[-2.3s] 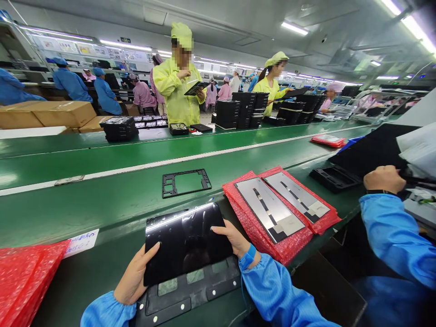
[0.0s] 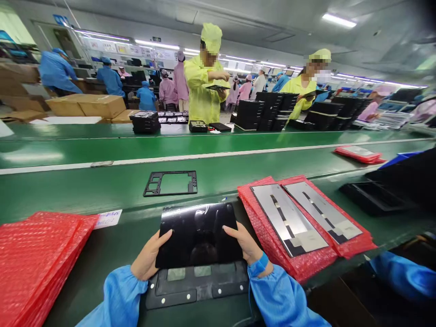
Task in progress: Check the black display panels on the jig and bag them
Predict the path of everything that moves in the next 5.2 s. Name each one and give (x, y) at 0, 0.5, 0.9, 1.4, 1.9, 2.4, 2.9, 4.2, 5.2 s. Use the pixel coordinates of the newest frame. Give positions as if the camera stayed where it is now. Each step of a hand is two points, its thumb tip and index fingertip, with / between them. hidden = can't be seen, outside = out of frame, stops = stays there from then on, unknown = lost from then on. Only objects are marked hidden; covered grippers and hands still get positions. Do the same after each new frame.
black display panel: (199, 234) (200, 234) (203, 234) (225, 197) (229, 194) (210, 226) (203, 256) (204, 252) (199, 252)
black plastic tablet frame: (171, 183) (169, 184) (168, 195) (168, 215) (200, 253) (186, 273) hidden hidden hidden
left hand: (172, 230)/(177, 220) (161, 183)/(150, 176) unknown
right hand: (225, 228)/(219, 220) (227, 226)/(220, 220) (229, 227)/(224, 215) (249, 212)/(244, 212) (243, 226)/(248, 210) (240, 226)/(238, 216) (229, 249)/(235, 225) (228, 248)/(234, 228) (228, 272)/(229, 235)

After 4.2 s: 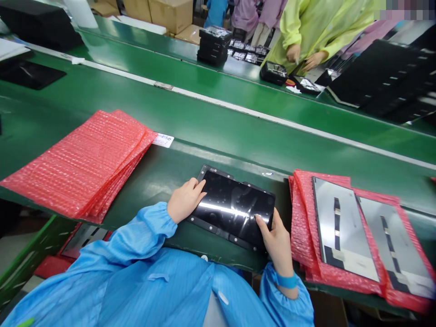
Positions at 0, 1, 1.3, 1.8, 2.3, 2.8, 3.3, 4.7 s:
black display panel: (234, 206) (236, 204) (233, 206) (245, 212) (240, 191) (239, 191) (265, 215) (249, 125)
left hand: (204, 193)/(204, 182) (202, 210)/(205, 180) (206, 205)/(207, 180) (207, 189)/(209, 181) (195, 171)/(197, 164) (192, 169)/(196, 164) (215, 203)/(227, 198) (215, 166)/(214, 159)
right hand: (259, 216)/(271, 204) (249, 231)/(263, 207) (234, 210)/(240, 193) (249, 193)/(252, 181) (274, 224)/(274, 208) (275, 231)/(261, 216) (285, 226)/(280, 210) unknown

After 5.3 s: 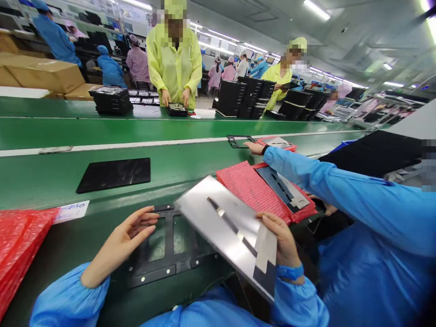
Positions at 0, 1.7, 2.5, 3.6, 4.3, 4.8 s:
black display panel: (230, 232) (162, 223) (181, 208) (187, 227) (199, 197) (216, 181)
black plastic tablet frame: (241, 142) (241, 142) (241, 142) (192, 159) (143, 210) (176, 235)
left hand: (152, 227)/(152, 207) (140, 234)/(144, 229) (163, 181)/(167, 194) (179, 151)/(176, 150) (108, 212)/(115, 199) (138, 234)/(145, 224)
right hand: (261, 218)/(258, 216) (205, 215)/(205, 210) (211, 208)/(208, 200) (220, 209)/(219, 199) (223, 205)/(219, 203) (236, 204)/(232, 201)

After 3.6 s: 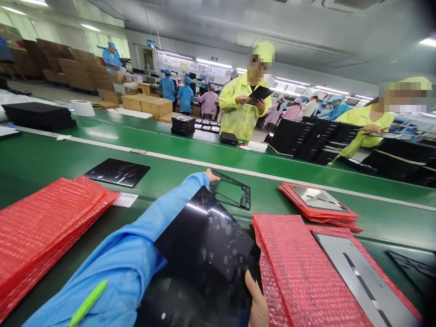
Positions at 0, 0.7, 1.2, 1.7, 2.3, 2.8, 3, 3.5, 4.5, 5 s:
black display panel: (201, 268) (225, 236) (252, 226) (213, 258) (196, 275) (196, 274) (197, 274) (196, 274) (190, 270) (188, 268)
black plastic tablet frame: (230, 189) (165, 227) (185, 273) (161, 288) hidden hidden hidden hidden hidden hidden
left hand: (219, 176)/(216, 174) (144, 213)/(153, 203) (155, 247)/(164, 239) (153, 232)/(173, 235) (160, 254)/(165, 238) (160, 254)/(164, 240) (159, 255)/(164, 240) (159, 257)/(162, 242) (158, 281)/(164, 239) (161, 263)/(161, 234)
right hand: (247, 268)/(248, 251) (253, 266)/(247, 258) (273, 275)/(267, 265) (248, 285)/(250, 266) (223, 283)/(240, 261) (221, 282)/(240, 260) (222, 282)/(240, 261) (223, 279)/(237, 259) (213, 305)/(225, 265) (187, 251)/(195, 238)

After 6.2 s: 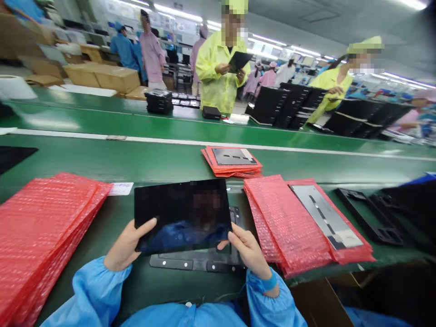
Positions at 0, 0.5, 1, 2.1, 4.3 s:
black display panel: (182, 215) (167, 187) (162, 162) (137, 166) (137, 166)
stack of panels in red bubble bags: (232, 160) (232, 160) (232, 160) (206, 160) (172, 152)
left hand: (155, 217)/(159, 207) (150, 203)/(160, 192) (148, 152)/(150, 154) (191, 166)/(190, 162) (172, 154)/(173, 151)
right hand: (229, 233)/(219, 225) (232, 215)/(231, 208) (230, 216)/(227, 212) (234, 210)/(231, 209) (206, 155)/(207, 146)

